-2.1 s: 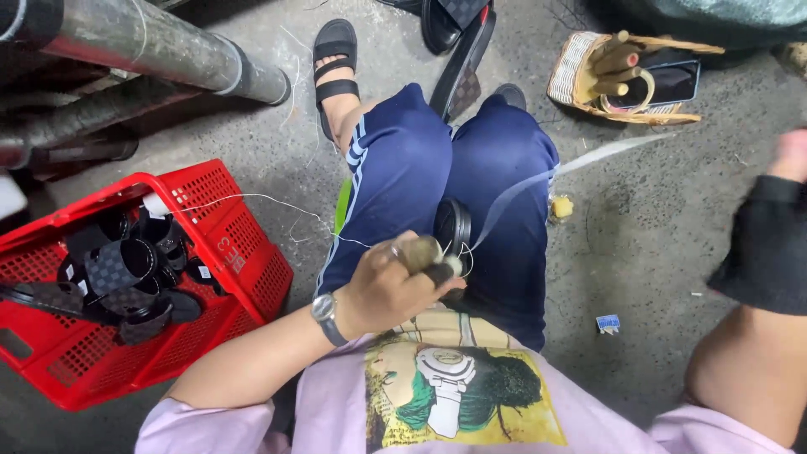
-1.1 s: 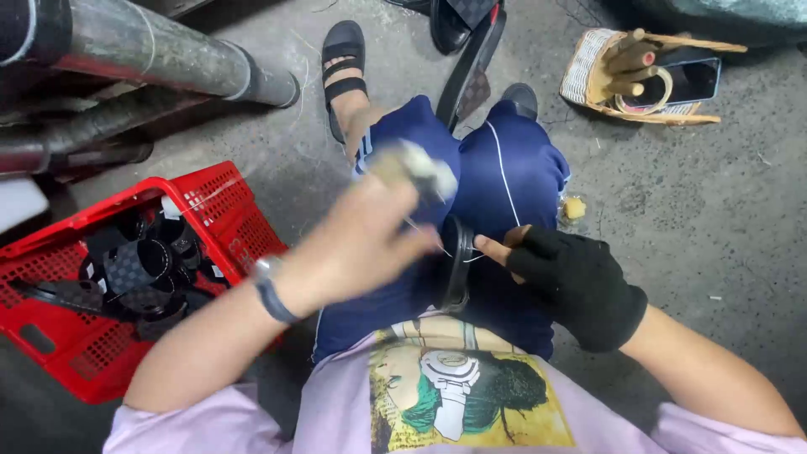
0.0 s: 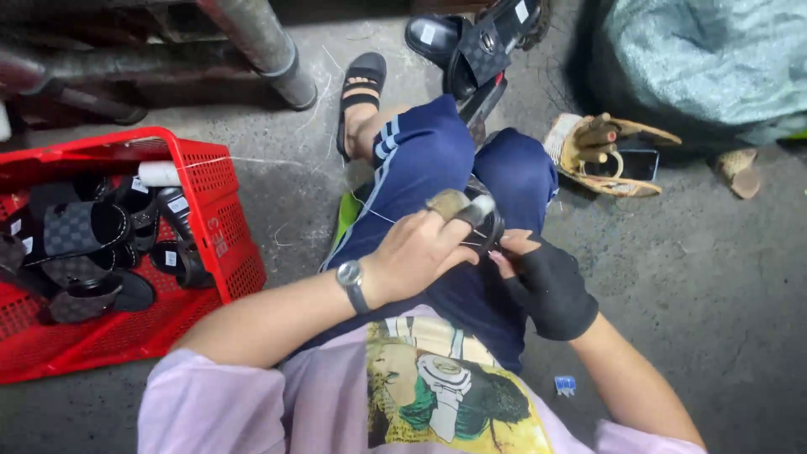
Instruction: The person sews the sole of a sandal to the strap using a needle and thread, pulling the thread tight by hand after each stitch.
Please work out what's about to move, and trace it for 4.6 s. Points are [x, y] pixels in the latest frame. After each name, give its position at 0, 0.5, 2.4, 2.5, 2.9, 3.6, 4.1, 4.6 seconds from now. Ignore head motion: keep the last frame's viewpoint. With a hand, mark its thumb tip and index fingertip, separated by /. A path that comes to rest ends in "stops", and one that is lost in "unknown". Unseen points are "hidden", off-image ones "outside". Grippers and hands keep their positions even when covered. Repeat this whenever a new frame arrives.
white thread: [472, 245] [481, 231] [476, 268] [480, 263] [497, 286] [476, 234] [472, 254] [376, 257]
left hand: [483, 254]/[467, 237] [473, 235]/[464, 217] [464, 286]/[431, 284] [462, 274]/[435, 254] [495, 264]/[486, 289] [431, 184]/[424, 176] [492, 268]/[468, 242] [473, 281]/[465, 282]
right hand: [498, 254]/[505, 234] [497, 250]/[503, 227] [695, 292]/[684, 288] [585, 288]/[575, 263] [496, 299]/[496, 285] [510, 272]/[502, 238] [517, 275]/[497, 244] [492, 268]/[506, 257]

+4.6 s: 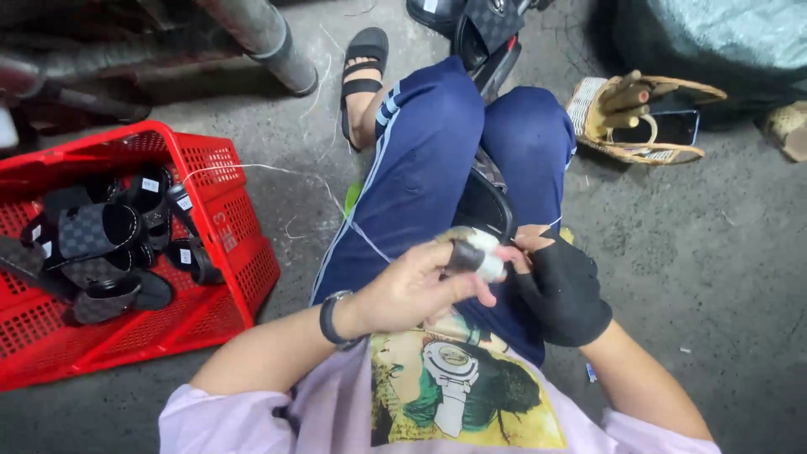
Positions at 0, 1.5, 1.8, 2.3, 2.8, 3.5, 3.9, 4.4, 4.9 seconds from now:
black sandal with brown checkered strap: [485, 206] [490, 234] [484, 247] [512, 271] [512, 271] [495, 235] [489, 234] [468, 234] [477, 252]
white thread: [372, 243] [477, 293] [476, 298] [485, 309] [512, 294] [449, 240] [463, 267] [488, 289] [373, 282]
sewing awl needle: hidden [489, 303] [499, 311] [516, 325] [533, 338] [497, 274] [490, 276] [494, 286] hidden
left hand: [480, 266]/[471, 268] [468, 312]/[443, 317] [467, 327]/[438, 321] [472, 297]/[463, 315] [499, 276]/[518, 294] [414, 136]/[381, 132] [478, 284]/[454, 256] [480, 320]/[464, 303] [474, 318]/[467, 283]
right hand: [504, 252]/[519, 239] [508, 332]/[499, 292] [547, 317]/[535, 299] [511, 314]/[502, 285] [530, 301]/[522, 280] [531, 282]/[504, 261] [515, 296]/[496, 256] [495, 292]/[507, 271] [509, 327]/[495, 295]

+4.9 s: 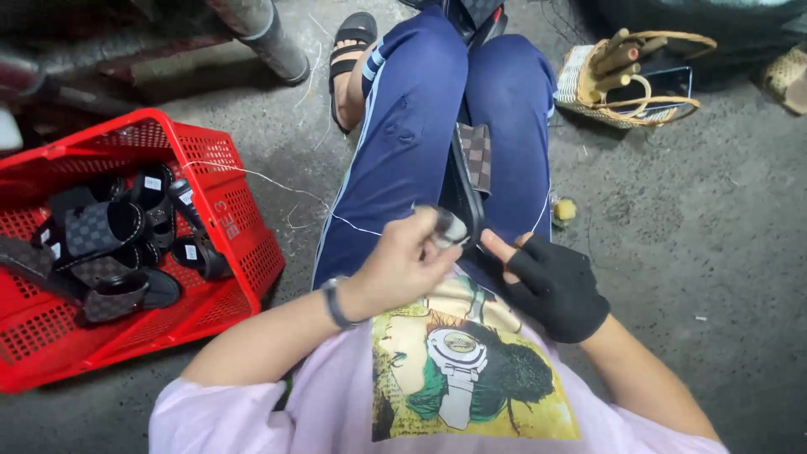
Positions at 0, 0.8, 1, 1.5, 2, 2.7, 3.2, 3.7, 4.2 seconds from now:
black sandal with brown checkered strap: [467, 180] [463, 166] [467, 173] [469, 166] [466, 170] [468, 163] [468, 179] [472, 178] [477, 175]
white thread: [368, 231] [458, 257] [460, 251] [454, 197] [441, 227] [458, 252] [461, 259] [478, 268] [475, 265]
sewing awl needle: hidden hidden hidden hidden hidden [476, 272] [484, 284] [494, 299] hidden
left hand: [471, 257]/[462, 224] [456, 289]/[443, 285] [451, 265]/[430, 236] [485, 66]/[494, 104] [460, 227]/[427, 195] [462, 264]/[437, 244] [457, 272]/[449, 235] [483, 278]/[460, 286] [465, 296]/[436, 283]
right hand: [508, 266]/[491, 234] [707, 201]/[706, 191] [498, 274]/[504, 224] [493, 247]/[478, 218] [504, 259]/[478, 221] [474, 269]/[483, 243] [473, 274]/[475, 252] [533, 304]/[503, 281] [684, 248]/[665, 246]

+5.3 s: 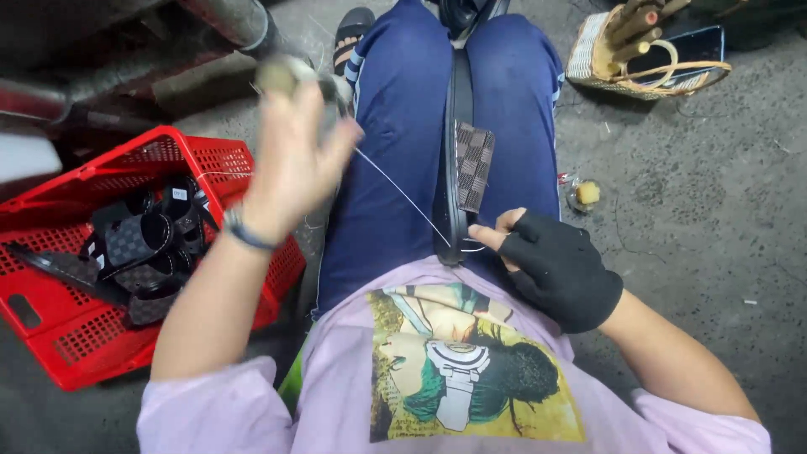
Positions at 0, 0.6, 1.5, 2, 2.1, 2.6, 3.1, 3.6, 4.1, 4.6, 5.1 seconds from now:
white thread: [414, 204] [383, 221] [478, 257] [457, 262] [454, 262] [453, 260] [408, 210] [422, 240] [431, 240] [355, 256] [479, 266]
left hand: [363, 127]/[342, 107] [460, 267]/[444, 247] [483, 269]/[477, 242] [446, 291]/[424, 296] [446, 289]/[423, 296] [413, 234]/[425, 246] [366, 68]/[376, 109] [435, 263]/[417, 216] [456, 267]/[440, 216] [449, 299]/[449, 284] [471, 282]/[466, 253]
right hand: [509, 249]/[477, 230] [483, 274]/[474, 240] [539, 281]/[501, 246] [531, 274]/[514, 258] [587, 253]/[584, 241] [472, 255]/[457, 224] [466, 254]/[449, 223] [486, 254]/[455, 227] [474, 267]/[458, 235] [487, 271]/[489, 249] [532, 299]/[496, 259]

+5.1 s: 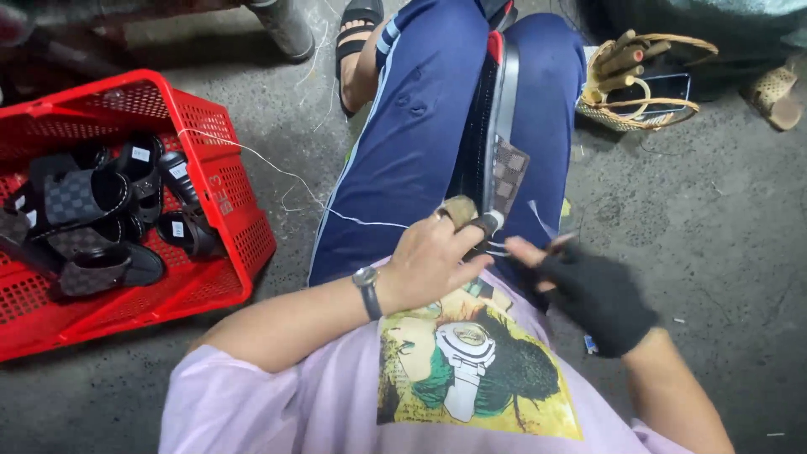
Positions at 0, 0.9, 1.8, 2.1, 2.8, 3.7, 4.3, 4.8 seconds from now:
white thread: [494, 248] [480, 251] [475, 251] [477, 252] [474, 254] [467, 190] [452, 230] [400, 205]
left hand: [487, 263]/[485, 234] [481, 275]/[459, 277] [472, 276]/[451, 282] [473, 278]/[453, 283] [469, 283]/[445, 283] [494, 45]/[491, 84] [464, 250]/[442, 212] [476, 273]/[464, 228]
right hand: [539, 285]/[510, 244] [510, 277]/[497, 243] [582, 288]/[570, 273] [507, 284]/[495, 271] [505, 276]/[501, 266] [487, 226]/[486, 201] [500, 262]/[497, 231] [480, 278]/[478, 243]

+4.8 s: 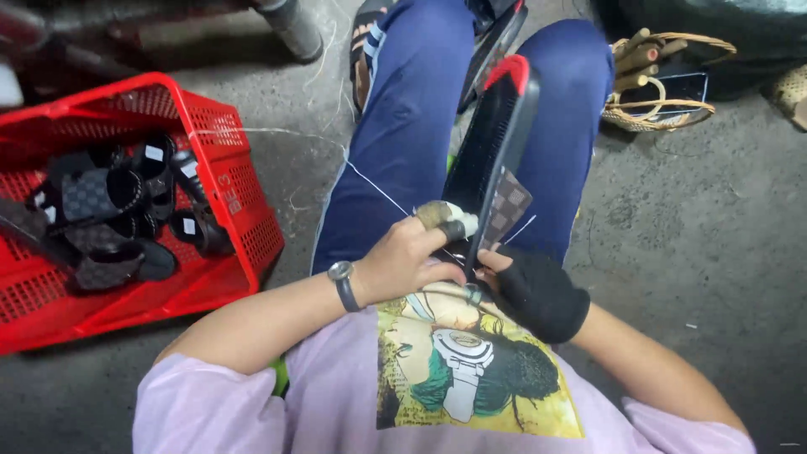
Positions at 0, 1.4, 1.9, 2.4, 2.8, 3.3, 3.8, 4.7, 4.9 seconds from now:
black sandal with brown checkered strap: [494, 170] [487, 189] [476, 188] [505, 207] [473, 181] [475, 161] [476, 170] [475, 163] [476, 158]
white thread: [401, 209] [495, 276] [474, 289] [355, 231] [437, 261] [441, 189] [437, 240] [361, 243] [488, 256]
left hand: [475, 280]/[464, 234] [468, 276]/[465, 256] [456, 293]/[453, 275] [488, 330]/[474, 294] [443, 265]/[423, 267] [442, 61]/[463, 102] [450, 272]/[441, 218] [469, 265]/[458, 241] [474, 264]/[470, 242]
right hand: [482, 282]/[480, 247] [546, 320]/[511, 282] [502, 315]/[499, 314] [457, 277]/[458, 282] [491, 296]/[486, 262] [478, 265]/[468, 254] [478, 275]/[479, 249] [501, 282]/[489, 246] [552, 290]/[519, 257]

